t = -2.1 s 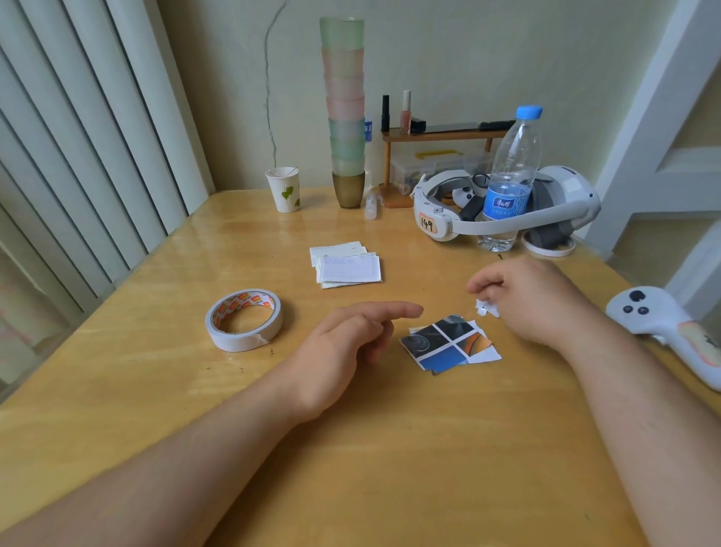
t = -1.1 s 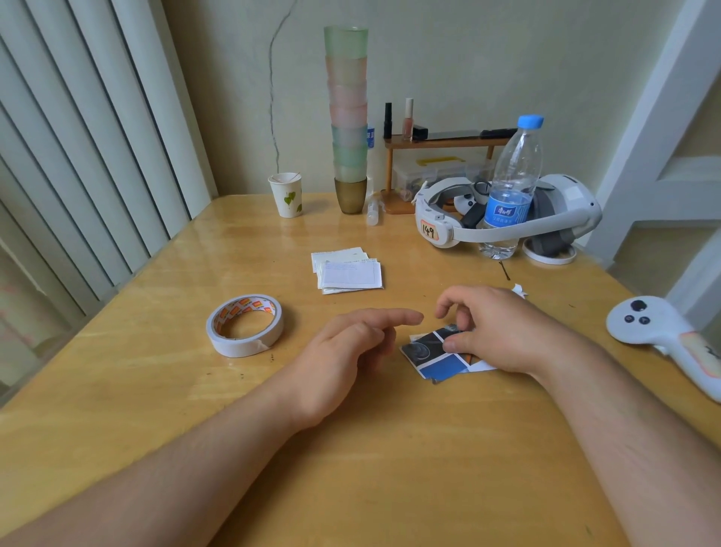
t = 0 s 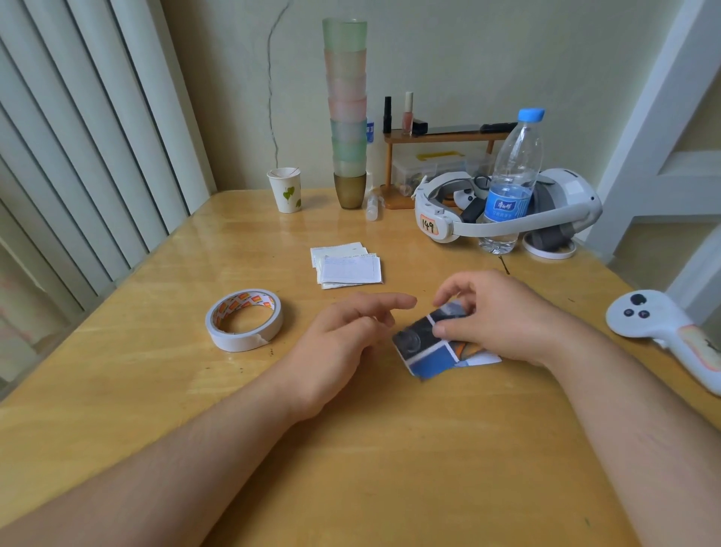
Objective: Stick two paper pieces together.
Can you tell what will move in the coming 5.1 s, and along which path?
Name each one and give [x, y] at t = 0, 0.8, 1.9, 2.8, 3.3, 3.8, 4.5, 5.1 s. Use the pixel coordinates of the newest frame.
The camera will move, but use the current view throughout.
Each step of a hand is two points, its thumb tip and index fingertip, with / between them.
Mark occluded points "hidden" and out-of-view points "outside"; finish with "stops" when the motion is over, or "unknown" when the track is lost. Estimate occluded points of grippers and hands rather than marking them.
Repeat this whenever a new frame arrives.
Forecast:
black, blue and orange printed paper piece: [436, 339] [403, 293] [407, 290] [413, 292] [412, 290] stops
left hand: [380, 328]/[417, 304] [390, 315]/[398, 272] [390, 326]/[407, 288] [405, 329]/[413, 278] [397, 322]/[408, 271] [399, 321]/[408, 256] [408, 333]/[398, 253] [411, 336]/[399, 252]
right hand: [430, 331]/[431, 303] [411, 299]/[403, 291] [413, 290]/[404, 282] [415, 282]/[407, 275] [419, 274]/[418, 272] [423, 266]/[416, 264] [420, 267]/[410, 265] [413, 276]/[401, 273]

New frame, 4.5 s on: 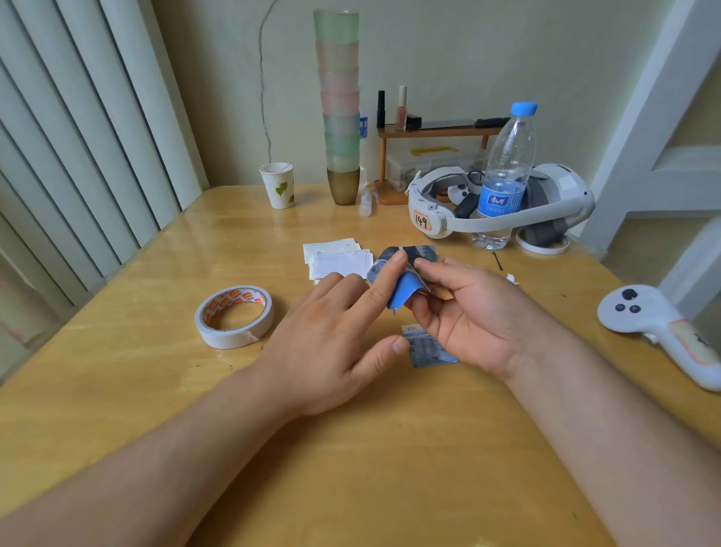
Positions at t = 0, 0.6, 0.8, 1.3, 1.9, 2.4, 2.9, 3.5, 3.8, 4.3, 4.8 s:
black, blue and orange printed paper piece: [406, 276] [403, 280] [402, 280] [402, 284] [394, 281] [395, 290] [384, 286] [384, 284] [375, 275] [372, 276] [374, 283]
pale photo paper piece with white band: [429, 348] [429, 348] [429, 348] [429, 348] [429, 348] [429, 348] [429, 348] [438, 340] [434, 323] [473, 232] [418, 258]
left hand: [399, 329]/[388, 248] [401, 332]/[389, 247] [400, 329]/[388, 246] [399, 324]/[374, 234] [370, 293]/[381, 289] [363, 295]/[370, 313] [354, 293]/[366, 284] [352, 291]/[362, 282] [345, 285]/[353, 274] [341, 284]/[349, 272] [346, 289]/[353, 278]
right hand: [411, 263]/[400, 261] [404, 271]/[392, 269] [402, 272]/[390, 269] [398, 281]/[383, 283] [405, 270]/[402, 264] [414, 279]/[423, 284] [447, 334]/[438, 307] [448, 351]/[452, 324] [435, 331]/[434, 292] [484, 243]/[487, 215] [446, 252]/[438, 246]

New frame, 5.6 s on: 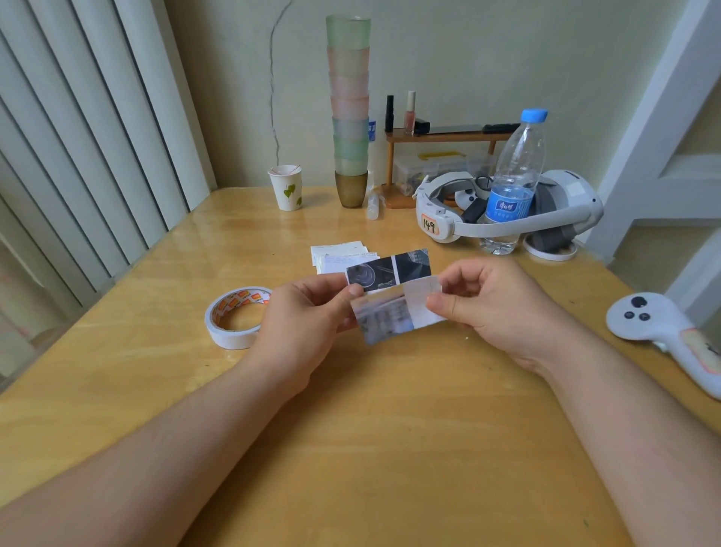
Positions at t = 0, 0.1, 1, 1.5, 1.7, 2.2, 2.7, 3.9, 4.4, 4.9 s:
pale photo paper piece with white band: [398, 310] [398, 302] [400, 294] [401, 293] [401, 293] [401, 294] [400, 291] [405, 292] [394, 292] [386, 302]
left hand: [355, 289]/[365, 284] [359, 290]/[367, 283] [354, 287]/[376, 285] [352, 291]/[377, 287] [353, 291]/[378, 290] [365, 290]/[372, 286] [363, 290]/[372, 289] [369, 296]/[382, 286] [384, 298]/[397, 288] [379, 302]/[393, 290]
right hand: [422, 305]/[429, 297] [420, 295]/[428, 292] [422, 287]/[429, 287] [424, 285]/[432, 285] [424, 283]/[432, 284] [422, 282]/[432, 282] [424, 280]/[431, 282] [408, 288]/[405, 286] [396, 292]/[386, 282] [399, 292]/[388, 292]

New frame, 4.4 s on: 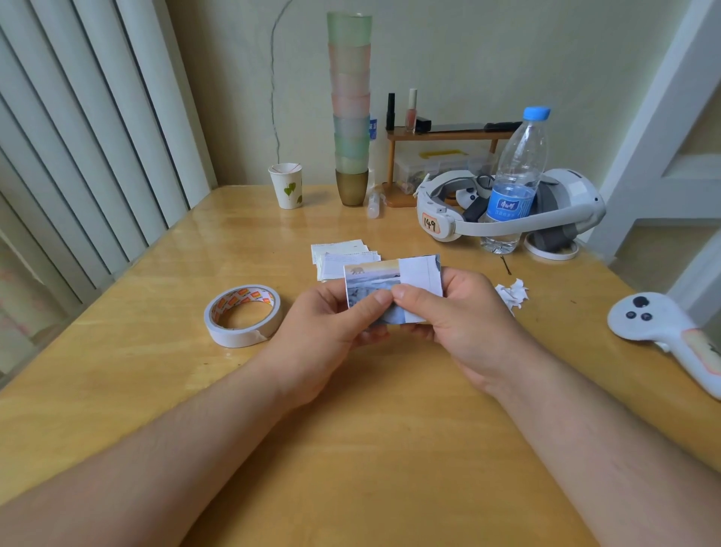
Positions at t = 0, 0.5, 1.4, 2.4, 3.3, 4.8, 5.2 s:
pale photo paper piece with white band: [393, 290] [387, 300] [387, 307] [389, 299] [390, 307] [383, 305] [380, 300]
left hand: [384, 296]/[397, 287] [379, 301]/[394, 288] [375, 296]/[389, 292] [378, 302]/[391, 295] [386, 306]/[395, 302] [384, 297]/[390, 299] [373, 296]/[380, 306]
right hand: [396, 291]/[386, 280] [399, 291]/[388, 290] [393, 296]/[385, 293] [397, 295]/[392, 295] [396, 305]/[387, 297] [387, 297]/[383, 296] [393, 301]/[382, 300]

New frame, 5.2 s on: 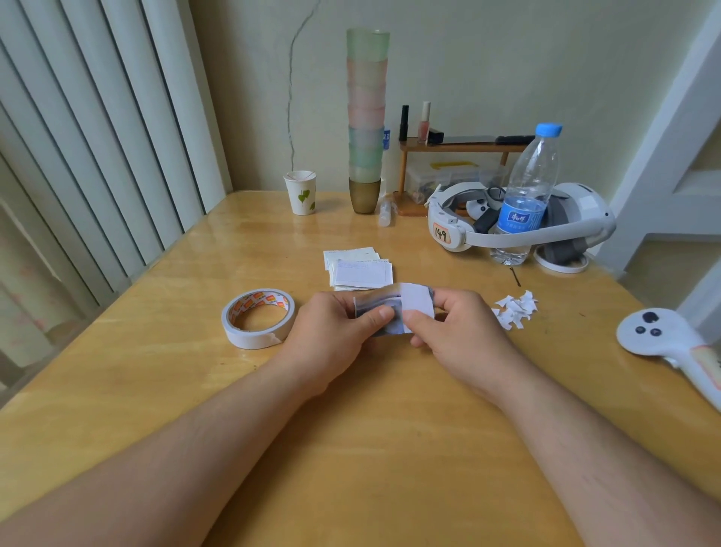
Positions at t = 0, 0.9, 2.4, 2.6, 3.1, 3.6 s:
pale photo paper piece with white band: [393, 308] [381, 248] [360, 269] stops
white tape roll: [259, 318] [259, 318] [259, 320] [263, 318] [276, 278] [278, 275]
left hand: [386, 304]/[392, 313] [348, 253]/[365, 252] [283, 351]/[264, 314] [274, 351]/[255, 318] [289, 290]/[272, 295] [290, 287]/[273, 275]
right hand: [406, 309]/[394, 307] [405, 245]/[409, 242] [336, 324]/[326, 314] [308, 335]/[310, 309] [312, 340]/[316, 341] [318, 334]/[326, 324]

